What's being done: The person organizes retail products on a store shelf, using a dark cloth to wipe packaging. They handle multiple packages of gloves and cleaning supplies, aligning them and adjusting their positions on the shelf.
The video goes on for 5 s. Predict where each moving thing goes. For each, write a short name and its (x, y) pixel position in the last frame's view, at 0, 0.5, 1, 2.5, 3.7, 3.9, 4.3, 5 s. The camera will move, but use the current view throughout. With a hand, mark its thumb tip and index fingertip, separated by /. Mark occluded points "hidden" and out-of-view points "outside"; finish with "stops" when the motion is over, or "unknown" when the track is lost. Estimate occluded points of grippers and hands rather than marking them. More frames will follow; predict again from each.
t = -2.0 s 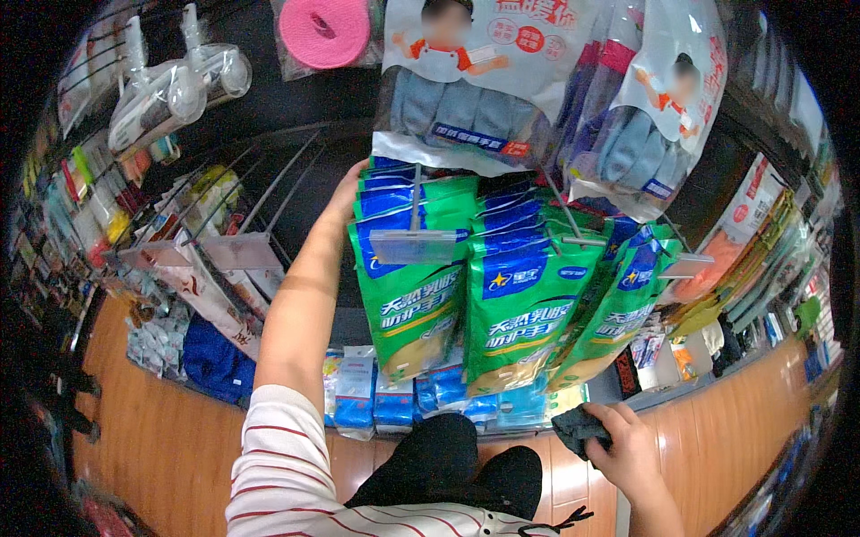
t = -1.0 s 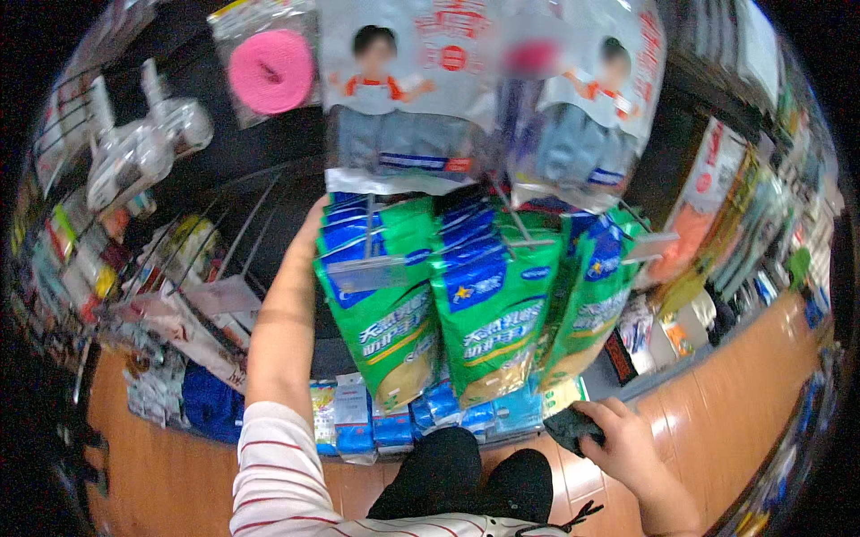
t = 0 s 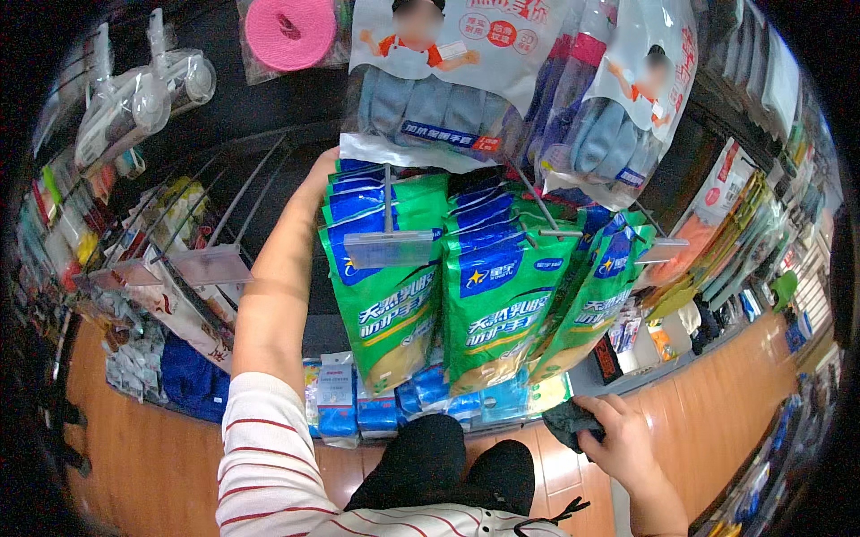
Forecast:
dark gray cleaning cloth: (568, 422) (571, 423) (523, 322) (510, 332) (538, 394) (539, 366) (515, 291) (508, 297)
green latex glove package: (497, 311) (497, 311) (497, 311) (497, 311) (497, 311) (497, 311) (490, 321) (506, 347)
green latex glove package: (390, 309) (390, 309) (392, 305) (377, 302) (370, 298) stops
left hand: (365, 156)/(374, 150) (331, 173)/(341, 160) (356, 314)/(337, 291) (335, 324)/(332, 307) (340, 369)/(321, 346) (416, 390)/(397, 355) (454, 366)/(452, 345) (438, 385)/(467, 372)
right hand: (585, 434)/(584, 400) (587, 436)/(586, 402) (541, 346)/(540, 303) (521, 363)/(513, 348) (549, 398)/(538, 386) (557, 379)/(551, 363) (525, 316)/(517, 298) (520, 336)/(513, 319)

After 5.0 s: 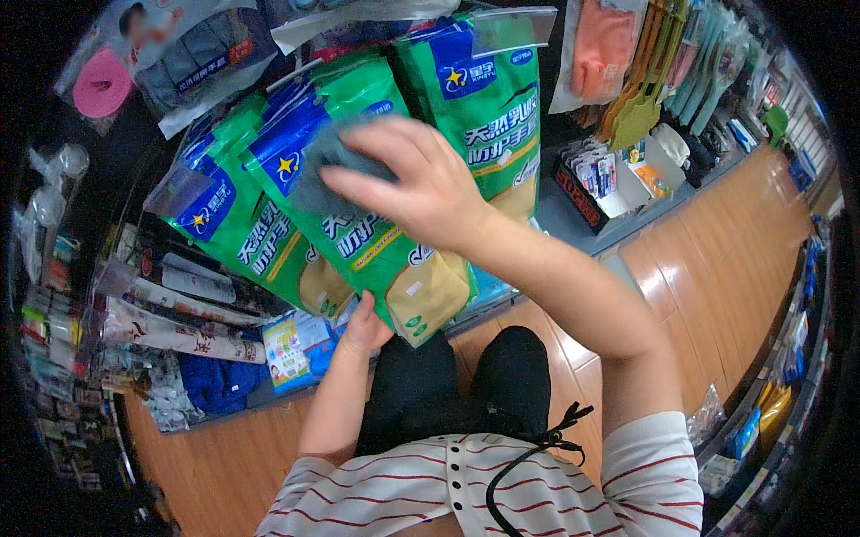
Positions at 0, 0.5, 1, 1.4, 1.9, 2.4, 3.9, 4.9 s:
dark gray cleaning cloth: (333, 168) (420, 317) (488, 277) (357, 95) (428, 263) (446, 269) (277, 198) (340, 349)
green latex glove package: (363, 222) (370, 201) (370, 203) (365, 205) (362, 203) (369, 206) (374, 182) (374, 182)
green latex glove package: (258, 235) (258, 235) (258, 235) (258, 235) (258, 235) (258, 235) (284, 242) (284, 254)
left hand: (362, 288)/(401, 264) (346, 277)/(401, 259) (347, 274)/(403, 257) (339, 276)/(394, 259) (342, 277)/(394, 258) (346, 278)/(398, 263) (293, 268)/(284, 254) (258, 295)/(283, 267)
right hand: (379, 203)/(345, 188) (435, 348)/(420, 339) (505, 292)/(491, 285) (394, 124)/(366, 96) (457, 283)/(435, 264) (480, 296)/(452, 274) (304, 219)/(280, 173) (372, 361)/(340, 359)

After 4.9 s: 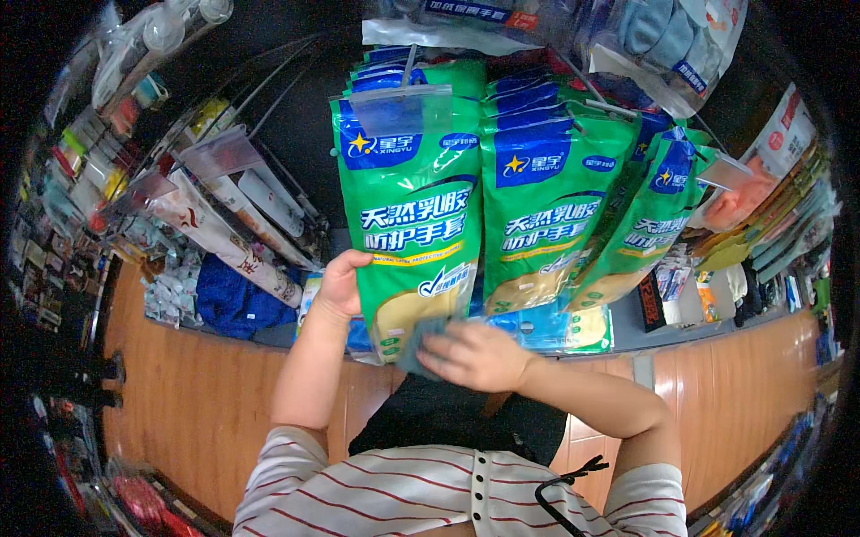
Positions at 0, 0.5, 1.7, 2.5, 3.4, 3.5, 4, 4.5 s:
dark gray cleaning cloth: (427, 345) (397, 302) (461, 304) (450, 332) (638, 316) (655, 322) (733, 457) hidden
left hand: (363, 253)/(402, 239) (357, 263)/(397, 237) (367, 247)/(403, 234) (349, 243)/(379, 225) (370, 347)/(354, 313) (382, 387)/(363, 350) (516, 518)/(533, 403) unknown
right hand: (451, 369)/(425, 356) (420, 322)/(389, 298) (469, 337)/(464, 327) (463, 343)/(448, 327) (663, 291)/(639, 292) (679, 300)/(653, 300) (769, 412)/(740, 416) unknown

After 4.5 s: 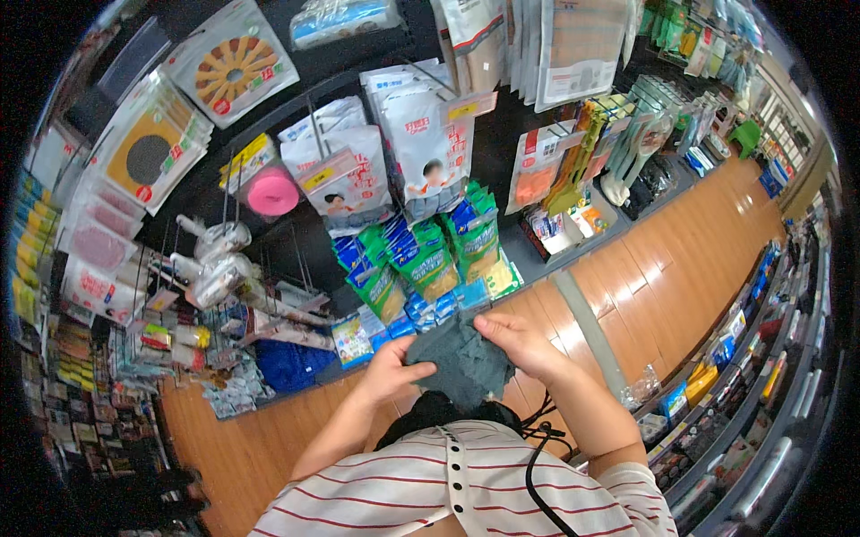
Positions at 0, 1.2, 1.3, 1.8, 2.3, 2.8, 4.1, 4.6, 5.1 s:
dark gray cleaning cloth: (460, 360) (324, 408) (326, 411) (391, 375) (417, 377) (428, 355) (324, 287) (328, 292) (331, 298)
left hand: (432, 369)/(437, 343) (361, 466)/(343, 424) (360, 479)/(343, 432) (295, 464)/(290, 443) (263, 466)/(256, 451) (270, 466)/(262, 452) (254, 494)/(249, 481) (249, 477)/(246, 465) (251, 452)/(246, 438)
right hand: (477, 320)/(461, 334) (346, 388)/(323, 394) (343, 383)/(315, 385) (362, 360)/(353, 338) (402, 353)/(387, 336) (425, 329)/(409, 318) (317, 308)/(328, 298) (329, 301)/(331, 296) (329, 285)/(335, 287)

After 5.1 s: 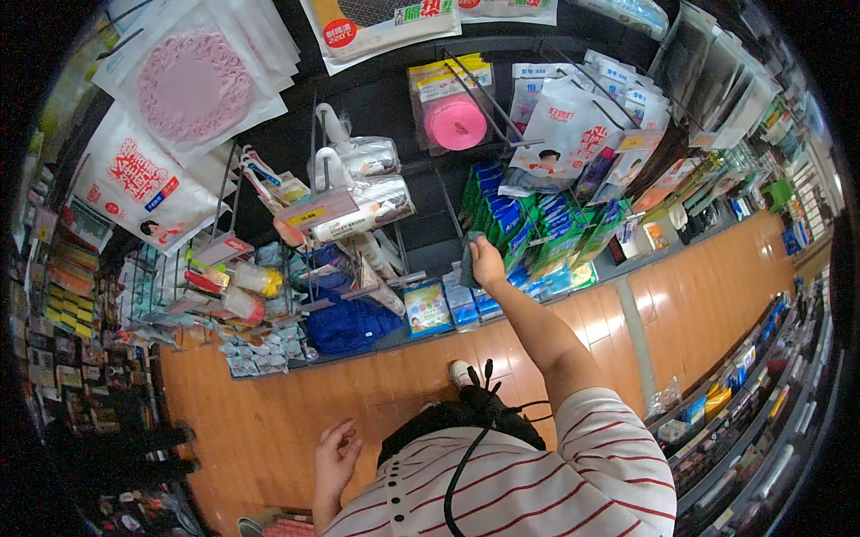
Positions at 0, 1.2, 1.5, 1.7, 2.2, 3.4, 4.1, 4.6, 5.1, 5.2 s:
dark gray cleaning cloth: (469, 259) (488, 167) (440, 170) (441, 176) (460, 217) (456, 158) hidden hidden (413, 238) (414, 241)
left hand: (359, 443)/(352, 424) (371, 479)/(363, 469) (370, 469)/(365, 457) (373, 463)/(367, 451) (368, 448)/(360, 433) (379, 481)/(368, 471) (383, 471)/(372, 460) (384, 464)/(374, 452) (367, 475)/(359, 462) (366, 477)/(359, 464)
right hand: (472, 244)/(476, 247) (458, 164)/(464, 154) (434, 180)/(438, 178) (442, 187)/(444, 186) (465, 237)/(466, 234) (442, 169)/(448, 169) (405, 197)/(403, 187) (411, 226)/(408, 217) (419, 256)/(415, 251) (420, 259)/(416, 254)

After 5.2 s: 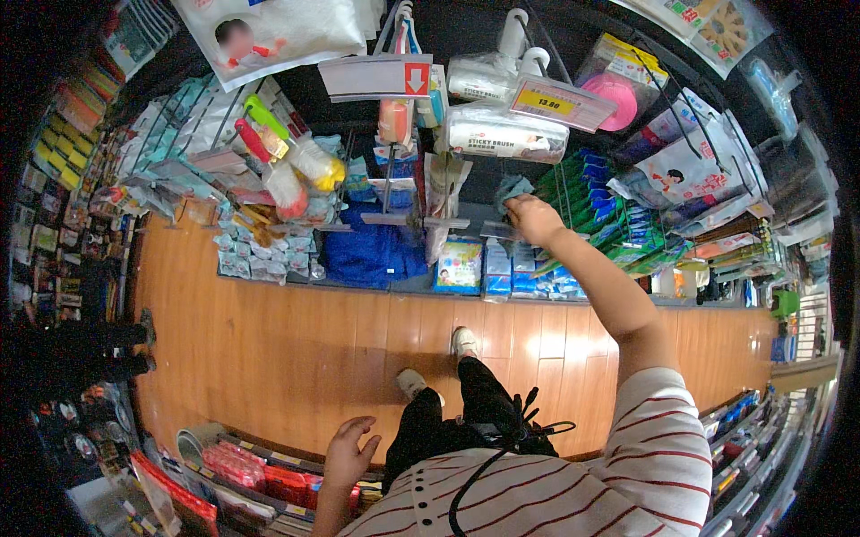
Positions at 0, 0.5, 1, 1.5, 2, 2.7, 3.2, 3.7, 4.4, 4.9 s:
dark gray cleaning cloth: (512, 192) (516, 192) hidden hidden hidden hidden hidden (452, 98) (437, 185) (441, 199)
left hand: (378, 438)/(371, 421) (379, 437)/(372, 421) (414, 365)/(411, 345) (432, 305)/(425, 275) (452, 269)/(441, 236) (445, 240)/(443, 215) stops
right hand: (513, 213)/(508, 206) (522, 206)/(518, 198) (521, 116)/(526, 101) (493, 112)/(494, 98) (460, 104)/(460, 92) (455, 94)/(457, 86) (474, 97)/(469, 91) (457, 103)/(454, 96) (466, 191)/(448, 184) (465, 206)/(449, 197)

